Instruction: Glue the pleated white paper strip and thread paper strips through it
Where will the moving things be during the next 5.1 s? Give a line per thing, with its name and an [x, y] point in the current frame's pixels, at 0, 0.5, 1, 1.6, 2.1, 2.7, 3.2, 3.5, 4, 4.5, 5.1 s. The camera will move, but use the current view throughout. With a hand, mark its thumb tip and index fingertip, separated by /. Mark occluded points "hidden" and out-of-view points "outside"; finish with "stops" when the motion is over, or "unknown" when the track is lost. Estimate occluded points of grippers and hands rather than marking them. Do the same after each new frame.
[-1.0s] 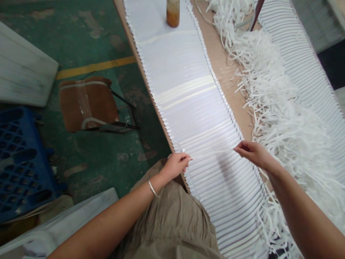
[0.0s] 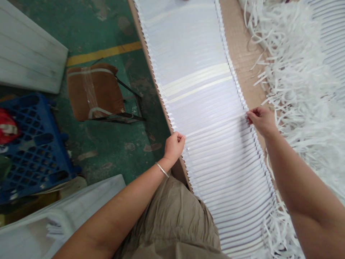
white paper strip: hidden hidden hidden [274, 123] [217, 156] [213, 128] [214, 123] [214, 122] stops
left hand: [184, 138]/[183, 141] [183, 137]/[183, 141] [184, 137]/[182, 141] [184, 144]/[184, 142] [206, 157]/[204, 164] [183, 137]/[182, 140] [182, 133]/[181, 137] stops
right hand: [246, 113]/[249, 115] [243, 113]/[244, 116] [242, 114]/[243, 115] [273, 124]/[272, 124] [223, 157]/[223, 160] [240, 119]/[243, 123] [244, 112]/[246, 114] [244, 111]/[245, 113] [243, 109]/[245, 111] stops

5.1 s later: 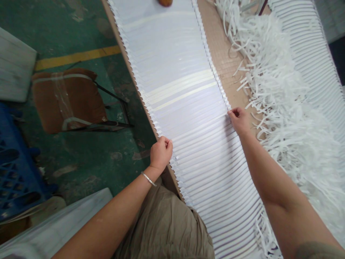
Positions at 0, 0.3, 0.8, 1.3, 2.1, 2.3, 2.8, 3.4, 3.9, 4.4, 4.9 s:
white paper strip: hidden hidden hidden [253, 105] [190, 194] [185, 193] [194, 143] [201, 125] [199, 124] stops
left hand: [170, 142]/[169, 146] [170, 142]/[169, 146] [169, 142]/[169, 146] [169, 144]/[168, 143] [192, 197]/[198, 201] [165, 185]/[164, 190] [159, 150]/[158, 154] [168, 139]/[167, 142] [168, 138]/[167, 142] [168, 138]/[167, 142] [166, 139]/[162, 145]
right hand: [229, 112]/[231, 114] [227, 114]/[229, 115] [227, 114]/[229, 115] [246, 108]/[248, 108] [197, 198]/[196, 204] [208, 195]/[211, 201] [230, 130]/[234, 135] [228, 112]/[231, 115] [226, 111]/[228, 114] [224, 111]/[225, 114] [250, 119]/[253, 121]

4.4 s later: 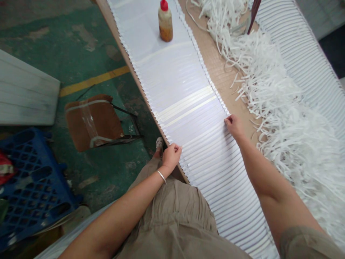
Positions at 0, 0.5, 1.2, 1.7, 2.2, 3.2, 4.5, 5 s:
white paper strip: hidden [257, 125] [259, 129] [215, 167] [202, 148] [204, 131] [202, 131] hidden
left hand: [180, 148]/[179, 152] [179, 150]/[176, 155] [188, 163]/[186, 167] [213, 169]/[219, 168] [176, 155]/[175, 160] [177, 146]/[176, 149] [176, 145]/[176, 149] [175, 148]/[174, 151]
right hand: [225, 120]/[226, 122] [250, 125]/[253, 126] [252, 133]/[251, 135] [217, 169]/[216, 172] [227, 139]/[231, 143] [227, 115]/[230, 118] [224, 116]/[225, 118] [247, 104]/[250, 108]

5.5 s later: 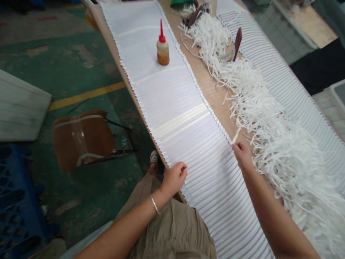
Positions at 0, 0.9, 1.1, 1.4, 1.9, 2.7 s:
white paper strip: [236, 137] [188, 173] [188, 170] [191, 165] [196, 150] [196, 144]
left hand: [186, 170]/[188, 171] [187, 176]/[185, 181] [177, 174]/[176, 178] [170, 171]/[168, 176] [171, 164]/[171, 167] [170, 160]/[169, 164]
right hand: [229, 144]/[234, 149] [189, 173]/[190, 175] [198, 167]/[203, 172] [208, 159]/[212, 163] [218, 137]/[221, 139] [217, 129]/[220, 131]

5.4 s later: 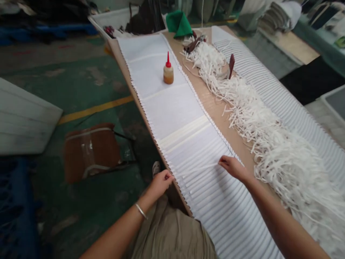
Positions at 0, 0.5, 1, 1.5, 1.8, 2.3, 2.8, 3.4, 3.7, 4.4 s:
white paper strip: [196, 170] [200, 152] [199, 149] [196, 149] [196, 148] [197, 148] hidden hidden hidden hidden
white paper strip: hidden hidden hidden hidden hidden hidden [235, 136] [209, 176] [199, 162] [205, 176]
right hand: [218, 163]/[219, 166] [222, 140]/[225, 142] [220, 135]/[223, 137] [216, 134]/[219, 136] [216, 134]/[217, 136] [223, 130]/[225, 131] [233, 146]/[234, 148] [222, 171]/[225, 176] [216, 153]/[220, 156] [231, 135]/[231, 136]

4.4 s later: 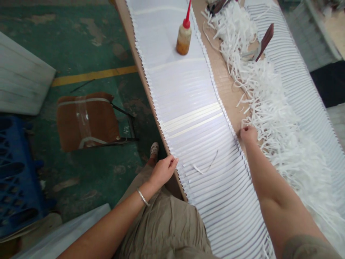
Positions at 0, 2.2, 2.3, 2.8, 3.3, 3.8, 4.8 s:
white paper strip: [246, 125] [201, 136] [201, 135] [200, 134] [202, 133] hidden hidden
white paper strip: hidden hidden hidden hidden [242, 124] [212, 156] [200, 137]
left hand: [178, 160]/[173, 167] [174, 148]/[173, 151] [174, 148]/[173, 151] [175, 147]/[173, 151] [180, 151]/[179, 155] [205, 160]/[204, 162] [173, 147]/[172, 151]
right hand: [243, 130]/[242, 131] [226, 123]/[227, 126] [226, 123]/[227, 125] [224, 123]/[225, 125] [240, 127]/[239, 128] [220, 155]/[222, 159] [225, 126]/[229, 130]

